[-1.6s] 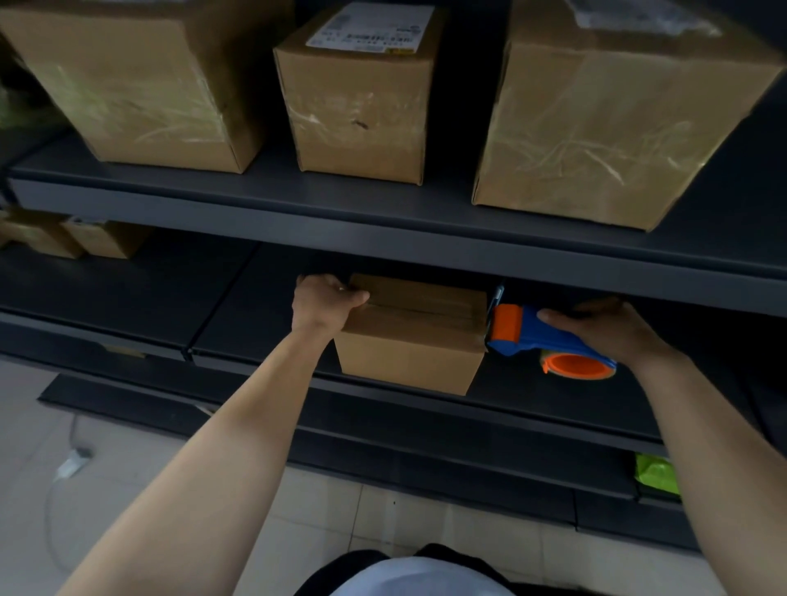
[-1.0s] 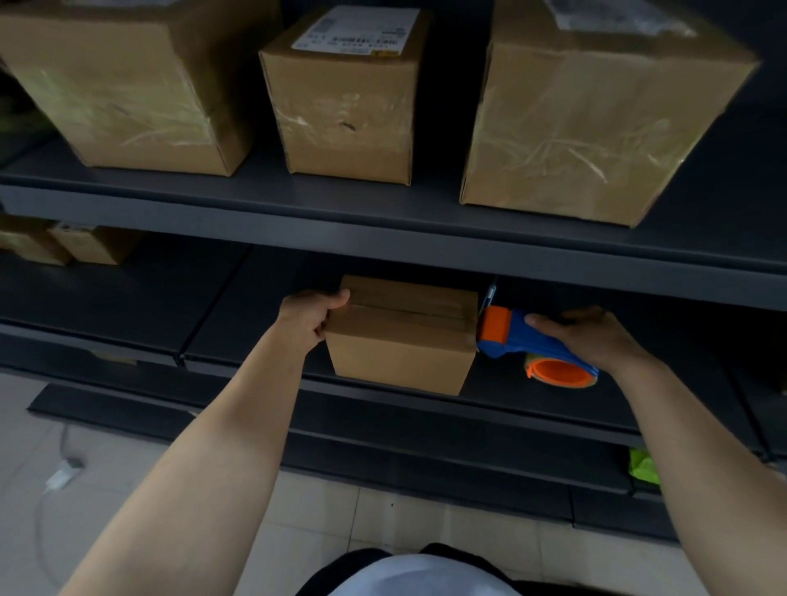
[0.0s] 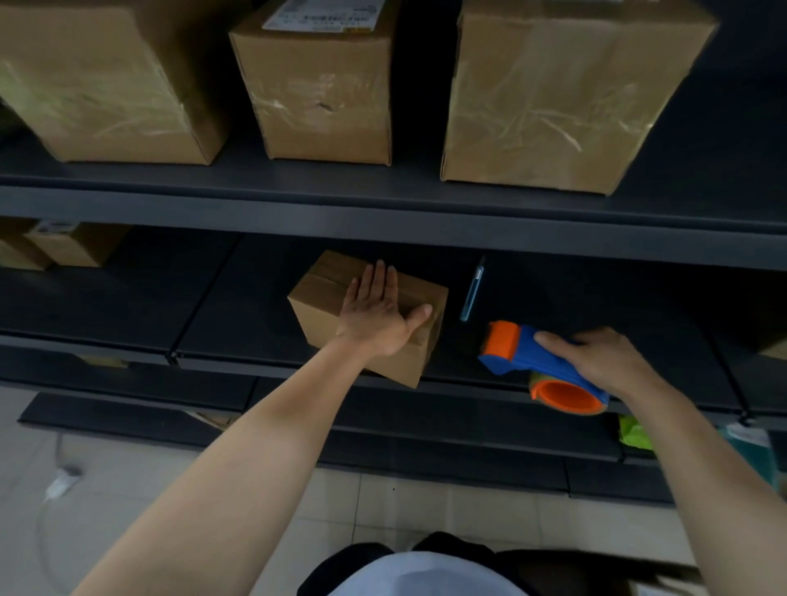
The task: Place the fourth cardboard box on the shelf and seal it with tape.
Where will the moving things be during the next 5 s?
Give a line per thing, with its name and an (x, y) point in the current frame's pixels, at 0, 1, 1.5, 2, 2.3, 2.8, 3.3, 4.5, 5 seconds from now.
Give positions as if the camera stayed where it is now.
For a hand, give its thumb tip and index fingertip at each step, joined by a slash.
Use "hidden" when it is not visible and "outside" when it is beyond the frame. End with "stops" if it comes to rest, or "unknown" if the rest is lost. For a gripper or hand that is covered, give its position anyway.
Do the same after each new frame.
medium cardboard box with shipping label: (366, 317) (368, 316) (326, 310) (337, 303) (332, 305) (326, 313) (305, 316) (321, 313) (314, 310)
blue and orange tape dispenser: (544, 364) (484, 359) (373, 311) (480, 358) (417, 344) (402, 325) (322, 308) (434, 346) (448, 354)
left hand: (426, 302)/(389, 262) (425, 281)/(399, 268) (320, 242)/(306, 247) (344, 233)/(304, 221) (337, 235)/(299, 224) (284, 245)/(285, 280) (273, 262)/(257, 279) (306, 273)/(288, 272) (385, 305)/(356, 284)
right hand: (535, 332)/(560, 365) (486, 319)/(506, 361) (372, 257)/(419, 298) (468, 311)/(508, 361) (410, 302)/(438, 344) (389, 280)/(432, 319) (303, 257)/(348, 289) (420, 308)/(458, 341) (444, 320)/(469, 360)

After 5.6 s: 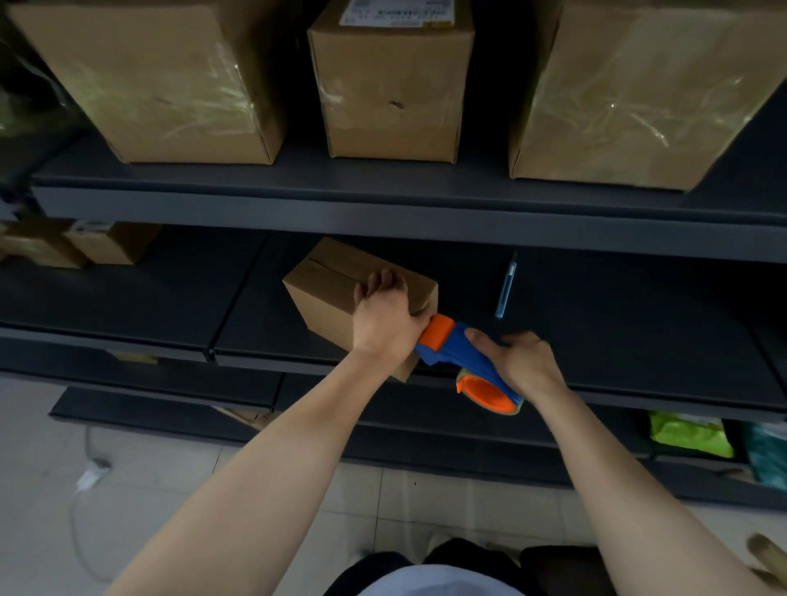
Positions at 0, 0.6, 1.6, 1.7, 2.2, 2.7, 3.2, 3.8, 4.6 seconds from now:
medium cardboard box with shipping label: (359, 305) (370, 307) (363, 306) (363, 304) (363, 307) (382, 323) (381, 333) (393, 323) (391, 323)
blue and orange tape dispenser: (469, 361) (450, 311) (462, 331) (462, 331) (462, 339) (425, 316) (400, 307) (542, 342) (507, 329)
left hand: (431, 300)/(398, 271) (375, 249)/(367, 245) (356, 230)/(326, 241) (354, 231)/(328, 241) (432, 280)/(355, 230) (359, 265)/(348, 281) (339, 272)/(333, 294) (344, 269)/(333, 290) (345, 269)/(336, 290)
right hand: (470, 326)/(493, 363) (449, 255)/(487, 297) (459, 289)/(492, 331) (458, 289)/(492, 330) (463, 298)/(486, 340) (420, 266)/(458, 306) (384, 264)/(432, 286) (526, 309)/(562, 341) (489, 295)/(542, 304)

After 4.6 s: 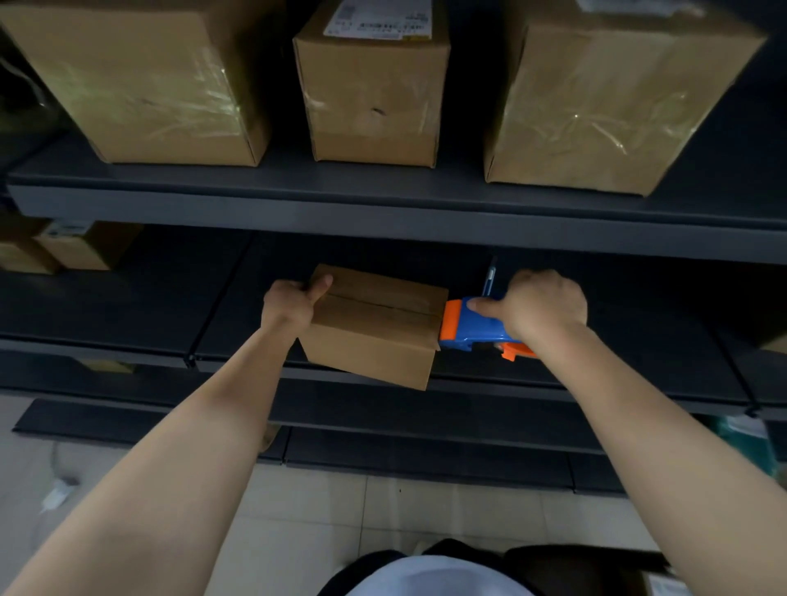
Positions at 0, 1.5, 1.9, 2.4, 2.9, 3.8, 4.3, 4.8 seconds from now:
blue and orange tape dispenser: (486, 327) (487, 326) (513, 365) (574, 314) (576, 332) stops
left hand: (329, 272)/(320, 293) (359, 285)/(321, 297) (361, 287)/(321, 299) (362, 285)/(322, 297) (360, 288)/(323, 300) (390, 299)/(306, 271) (357, 281)/(330, 302) (328, 279)/(320, 285)
right hand: (468, 296)/(518, 303) (465, 293)/(505, 292) (502, 335)/(536, 365) (574, 322)/(589, 332) (392, 296)/(457, 289) (406, 294)/(431, 311) (416, 288)/(434, 309) (429, 328)/(431, 320)

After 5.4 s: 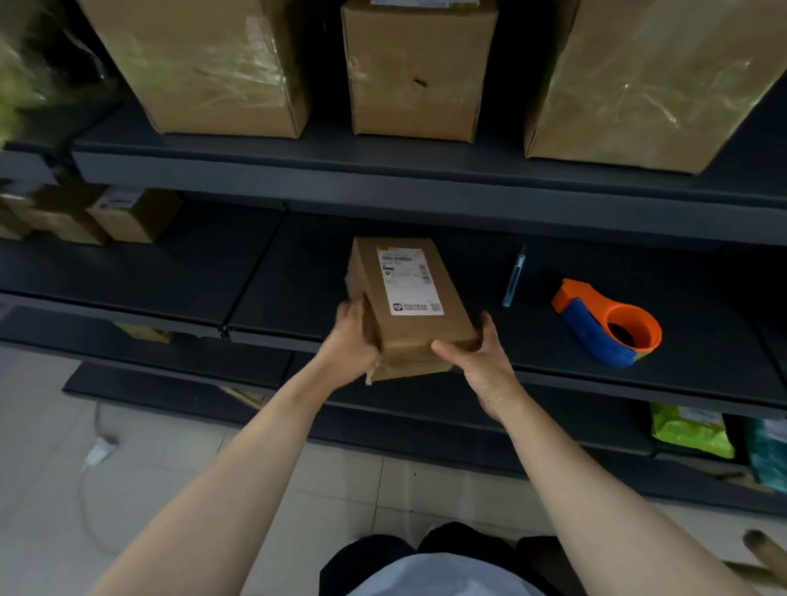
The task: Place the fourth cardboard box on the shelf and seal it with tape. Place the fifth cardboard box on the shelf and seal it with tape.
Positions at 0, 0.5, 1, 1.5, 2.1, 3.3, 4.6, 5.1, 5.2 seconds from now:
medium cardboard box with shipping label: (411, 305) (408, 307) (400, 317) (397, 426) hidden outside outside stops
left hand: (389, 342)/(379, 288) (407, 380)/(375, 317) (385, 408)/(348, 333) outside/(293, 452) outside outside unknown
right hand: (428, 346)/(479, 310) (424, 363)/(436, 329) (412, 386)/(431, 348) (400, 588)/(445, 503) unknown

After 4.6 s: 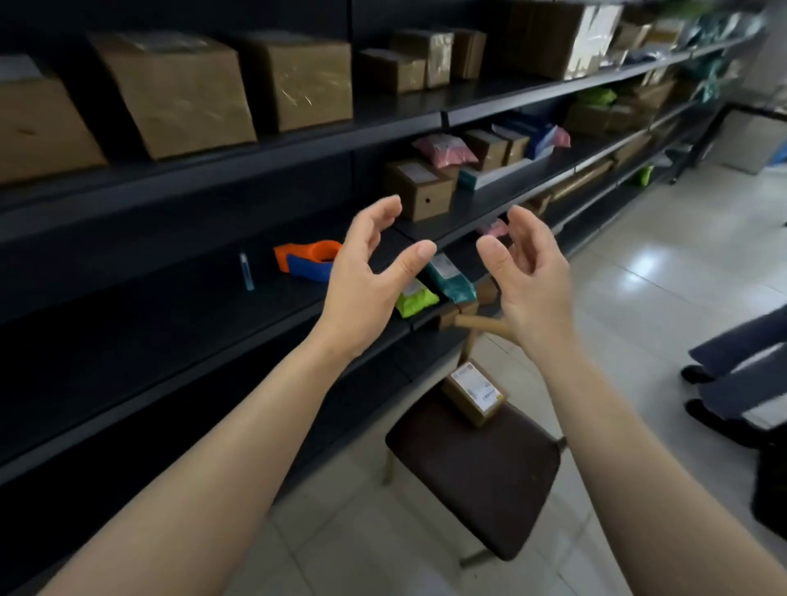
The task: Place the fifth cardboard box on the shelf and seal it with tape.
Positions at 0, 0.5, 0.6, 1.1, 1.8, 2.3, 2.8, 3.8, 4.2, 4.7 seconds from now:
small cardboard box with shipping label: (475, 392) (475, 392) (475, 392) (475, 392) (479, 389) (501, 352) (451, 301) (161, 334) (162, 330) (170, 323)
left hand: (433, 245)/(405, 200) (525, 322)/(499, 290) (525, 329)/(503, 300) (494, 345)/(480, 331) (470, 374)/(471, 371) (486, 332)/(475, 331) (420, 283)/(400, 286) (98, 332)/(95, 355) (102, 333)/(107, 357) (148, 329)/(106, 331)
right hand: (478, 239)/(510, 207) (565, 332)/(583, 314) (571, 334)/(585, 321) (536, 352)/(547, 356) (490, 385)/(492, 395) (516, 346)/(518, 350) (472, 290)/(471, 275) (170, 311)/(197, 287) (166, 300)/(187, 287) (175, 296)/(200, 286)

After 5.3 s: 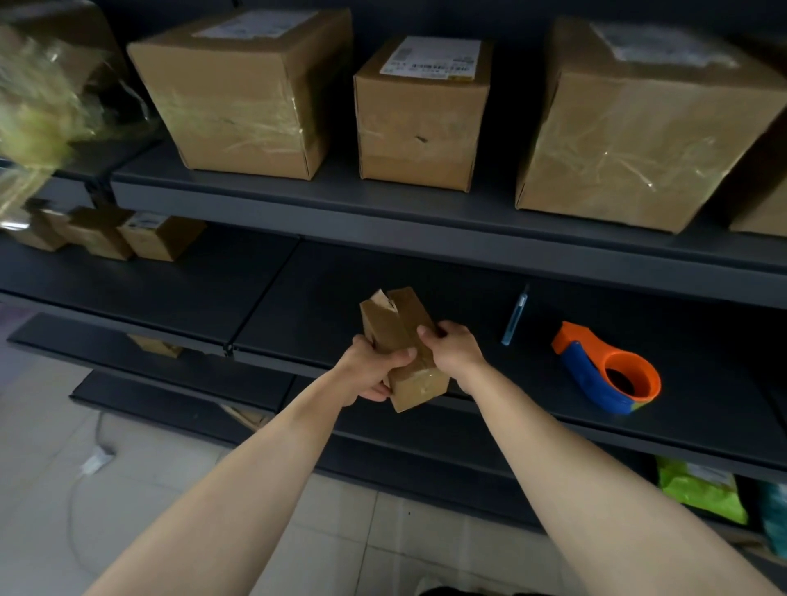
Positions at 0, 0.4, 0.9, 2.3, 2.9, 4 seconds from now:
blue and orange tape dispenser: (606, 369) (606, 369) (606, 369) (606, 369) (604, 360) (460, 310)
left hand: (420, 349)/(380, 343) (396, 312)/(354, 303) (379, 318)/(360, 322) (381, 309)/(371, 321) (382, 306)/(371, 313) (404, 281)/(414, 291)
right hand: (419, 322)/(436, 320) (417, 323)/(431, 319) (418, 320)/(423, 314) (428, 311)/(470, 299) (581, 364)/(624, 364) (480, 330)/(474, 312)

